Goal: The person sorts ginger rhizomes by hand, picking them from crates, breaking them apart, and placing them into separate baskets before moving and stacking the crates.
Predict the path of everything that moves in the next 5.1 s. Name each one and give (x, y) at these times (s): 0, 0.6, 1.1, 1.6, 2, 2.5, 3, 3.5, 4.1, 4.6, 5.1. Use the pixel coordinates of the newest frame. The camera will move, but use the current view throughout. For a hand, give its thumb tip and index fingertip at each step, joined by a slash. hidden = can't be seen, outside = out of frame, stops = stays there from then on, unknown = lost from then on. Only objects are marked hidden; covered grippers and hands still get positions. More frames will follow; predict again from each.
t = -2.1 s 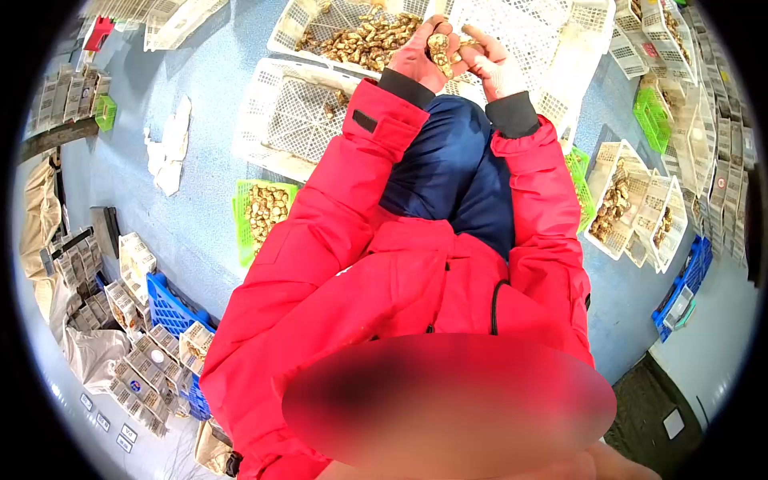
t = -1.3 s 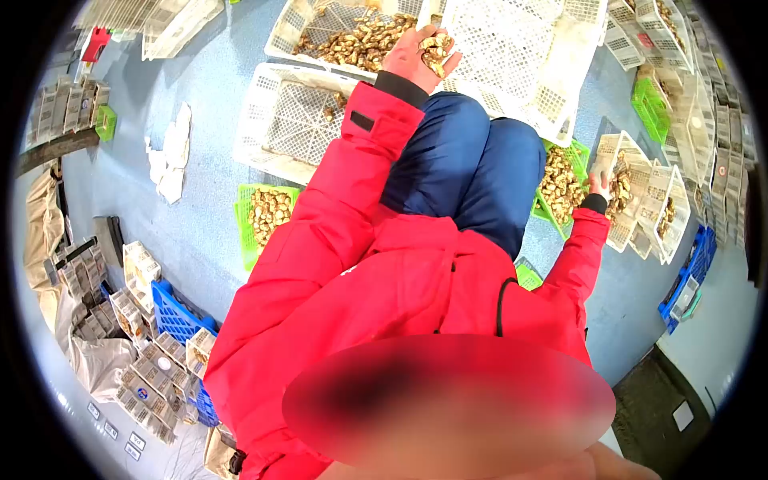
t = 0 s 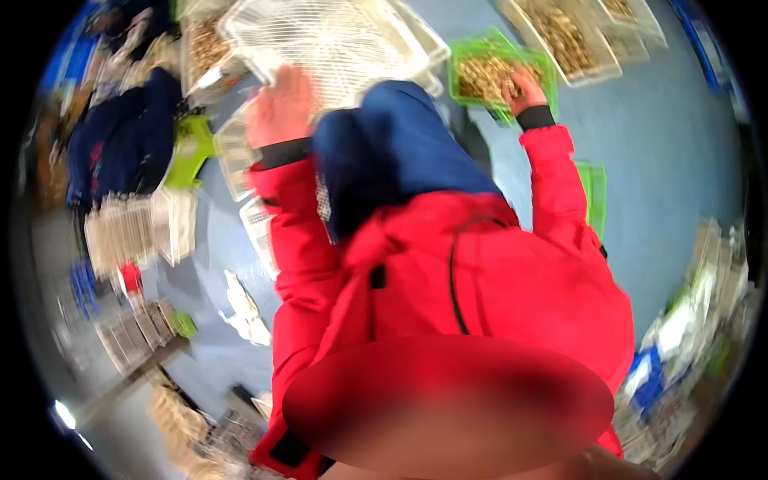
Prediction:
handful of ginger pieces: (512, 86) (562, 191) (529, 148) (514, 118) hidden hidden hidden hidden hidden hidden hidden
white perforated plastic crate: (330, 42) (330, 42) (330, 42) (330, 42) (330, 42) (330, 42) (329, 41) outside (647, 136) (598, 119) (597, 126)
left hand: (261, 94)/(283, 71) (279, 106)/(290, 93) (277, 109)/(289, 95) (268, 119)/(277, 106) (268, 120)/(277, 106) (256, 137)/(264, 123) (244, 160)/(249, 146) (227, 184)/(227, 168) (245, 157)/(244, 144) (244, 162)/(247, 147) (245, 169)/(246, 155)
right hand: (517, 79)/(511, 68) (564, 183)/(564, 183) (533, 138)/(531, 138) (522, 110)/(516, 108) (509, 95)/(505, 96) (532, 90)/(531, 95) (398, 40)/(409, 27) outside (634, 176)/(633, 187) (594, 171)/(603, 164) (602, 173)/(607, 178)

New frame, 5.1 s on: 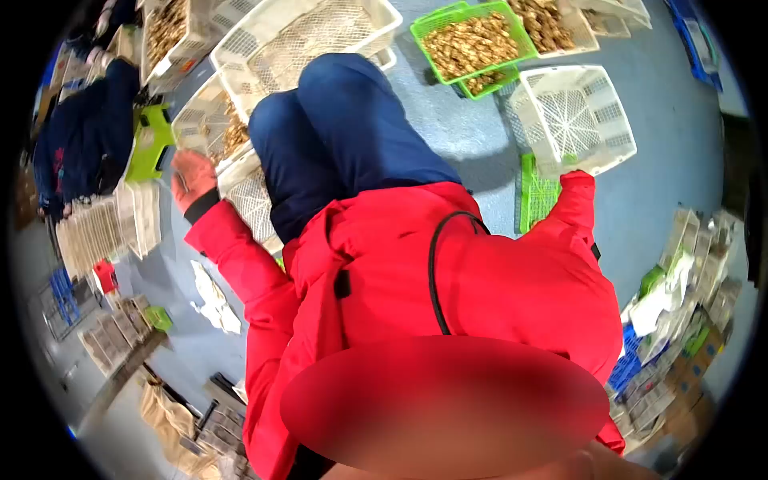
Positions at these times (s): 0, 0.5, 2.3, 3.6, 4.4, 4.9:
white perforated plastic crate: (572, 118) (604, 110) (581, 102) stops
green basket full of ginger: (263, 305) (263, 305) (263, 305) (263, 305) (278, 310) (288, 302)
left hand: (174, 177)/(175, 162) (174, 173)/(174, 160) (180, 196)/(179, 182) (117, 240)/(111, 201) (286, 281)/(288, 286) (301, 294)/(297, 290)
right hand: (574, 168)/(579, 173) (592, 159)/(590, 165) (451, 38)/(458, 38) (301, 46)/(304, 47) (298, 47)/(309, 45) (301, 45)/(309, 42)

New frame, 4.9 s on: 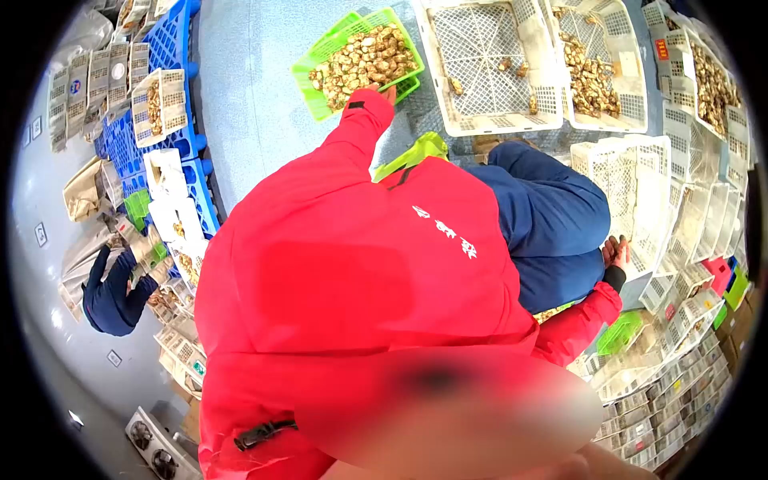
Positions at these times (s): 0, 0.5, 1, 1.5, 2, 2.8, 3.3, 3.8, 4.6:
white crate with green rabbit sticker: (624, 198) (624, 198) (624, 198) (624, 198) (624, 198) (610, 190) (618, 191) (638, 276) (649, 327)
white plastic crate with starburst base: hidden hidden hidden hidden hidden hidden (578, 218) (612, 201) (646, 196)
left hand: (373, 87)/(379, 83) (419, 101)/(410, 93) (416, 139)/(408, 136) (486, 102)/(479, 103) (487, 110)/(485, 111) (546, 122)/(545, 126) (555, 123)/(552, 128) (584, 169)/(585, 144) (628, 134)/(627, 124)
right hand: (625, 242)/(622, 236) (621, 241)/(618, 241) (617, 239)/(616, 242) (621, 239)/(618, 235) (620, 251)/(619, 242) (586, 272)/(585, 275) (603, 281)/(597, 280) (607, 311)/(605, 305) (623, 349)/(622, 343)

